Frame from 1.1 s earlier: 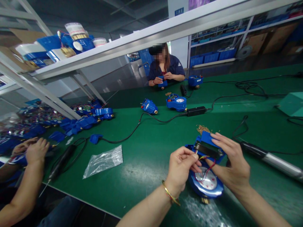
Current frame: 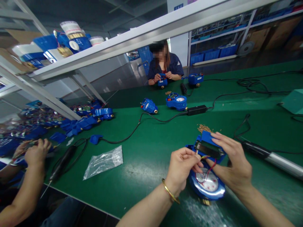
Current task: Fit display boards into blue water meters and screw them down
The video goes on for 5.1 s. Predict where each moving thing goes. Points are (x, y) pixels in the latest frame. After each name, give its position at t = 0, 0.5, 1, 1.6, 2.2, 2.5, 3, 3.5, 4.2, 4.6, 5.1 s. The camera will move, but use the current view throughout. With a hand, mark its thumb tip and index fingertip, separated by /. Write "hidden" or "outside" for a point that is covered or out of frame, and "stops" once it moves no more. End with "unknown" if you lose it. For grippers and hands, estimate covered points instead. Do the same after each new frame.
left hand: (204, 156)/(198, 158) (204, 157)/(197, 159) (201, 156)/(195, 159) (199, 152)/(195, 158) (200, 154)/(195, 159) (200, 155)/(197, 161) (201, 154)/(198, 159) (201, 152)/(196, 157) (196, 151)/(194, 159) (200, 152)/(195, 156) (200, 154)/(194, 134)
right hand: (205, 154)/(212, 140) (206, 153)/(212, 141) (207, 154)/(212, 140) (208, 154)/(212, 140) (207, 154)/(213, 140) (206, 154)/(211, 140) (205, 153)/(210, 139) (203, 152)/(206, 138) (201, 153)/(204, 138) stops

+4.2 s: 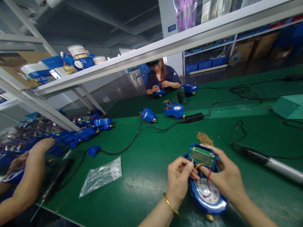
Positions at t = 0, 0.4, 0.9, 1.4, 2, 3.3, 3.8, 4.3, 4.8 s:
green LCD display board in blue holder: (202, 156) (203, 155) (204, 154) (202, 152) (198, 151) (200, 155) (200, 155) (199, 154) (199, 153)
left hand: (195, 161)/(194, 169) (199, 162)/(195, 166) (200, 164)/(192, 143) (201, 165)/(198, 143) (199, 163)/(200, 143) (201, 169)/(192, 151) (201, 168)/(192, 151) (200, 166)/(192, 149) (199, 164)/(192, 148)
right hand: (201, 162)/(203, 147) (201, 162)/(202, 146) (202, 163)/(201, 145) (216, 158)/(212, 139) (198, 160)/(196, 161) unknown

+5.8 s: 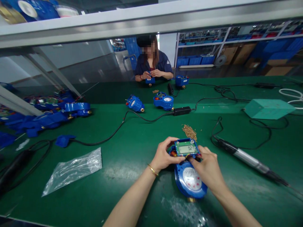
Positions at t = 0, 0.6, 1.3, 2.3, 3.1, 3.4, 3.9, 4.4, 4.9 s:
left hand: (187, 161)/(180, 142) (191, 162)/(182, 143) (193, 164)/(185, 143) (190, 163)/(183, 145) (189, 162)/(182, 143) stops
right hand: (191, 153)/(190, 158) (203, 165)/(203, 163) (193, 160)/(195, 163) (195, 160)/(198, 161) (193, 157)/(193, 162) (190, 158)/(193, 162) (195, 160)/(198, 162) stops

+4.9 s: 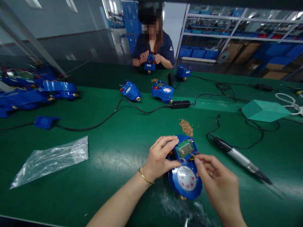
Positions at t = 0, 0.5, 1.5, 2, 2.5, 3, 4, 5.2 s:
right hand: (194, 161)/(194, 160) (192, 160)/(194, 160) (191, 157)/(191, 157) (192, 153)/(191, 158) (190, 154)/(188, 159) (188, 156)/(190, 159) (192, 156)/(193, 158) (191, 155)/(190, 161)

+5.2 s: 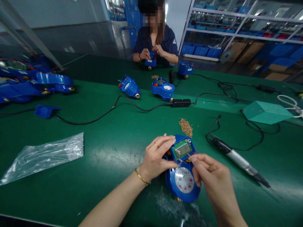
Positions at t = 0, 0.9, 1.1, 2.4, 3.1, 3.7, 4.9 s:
green LCD display board in blue holder: (183, 149) (183, 151) (184, 151) (180, 148) (177, 145) (176, 147) (174, 147)
left hand: (181, 160)/(177, 142) (184, 164)/(180, 142) (184, 165)/(180, 142) (183, 160)/(178, 137) (185, 154)/(176, 138) (183, 154)/(174, 138) (183, 158)/(173, 137)
right hand: (190, 157)/(189, 162) (191, 158)/(188, 164) (191, 158)/(189, 163) (186, 160)/(183, 162) (183, 160)/(180, 163) (188, 160)/(187, 159) (183, 159)/(181, 159)

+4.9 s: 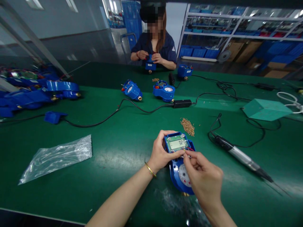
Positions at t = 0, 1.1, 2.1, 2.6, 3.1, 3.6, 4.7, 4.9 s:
right hand: (186, 154)/(184, 154) (187, 156)/(185, 159) (184, 151)/(191, 142) (185, 150)/(185, 145) (185, 153)/(185, 144) (186, 152)/(183, 153) (192, 149)/(193, 154) (191, 147)/(194, 154)

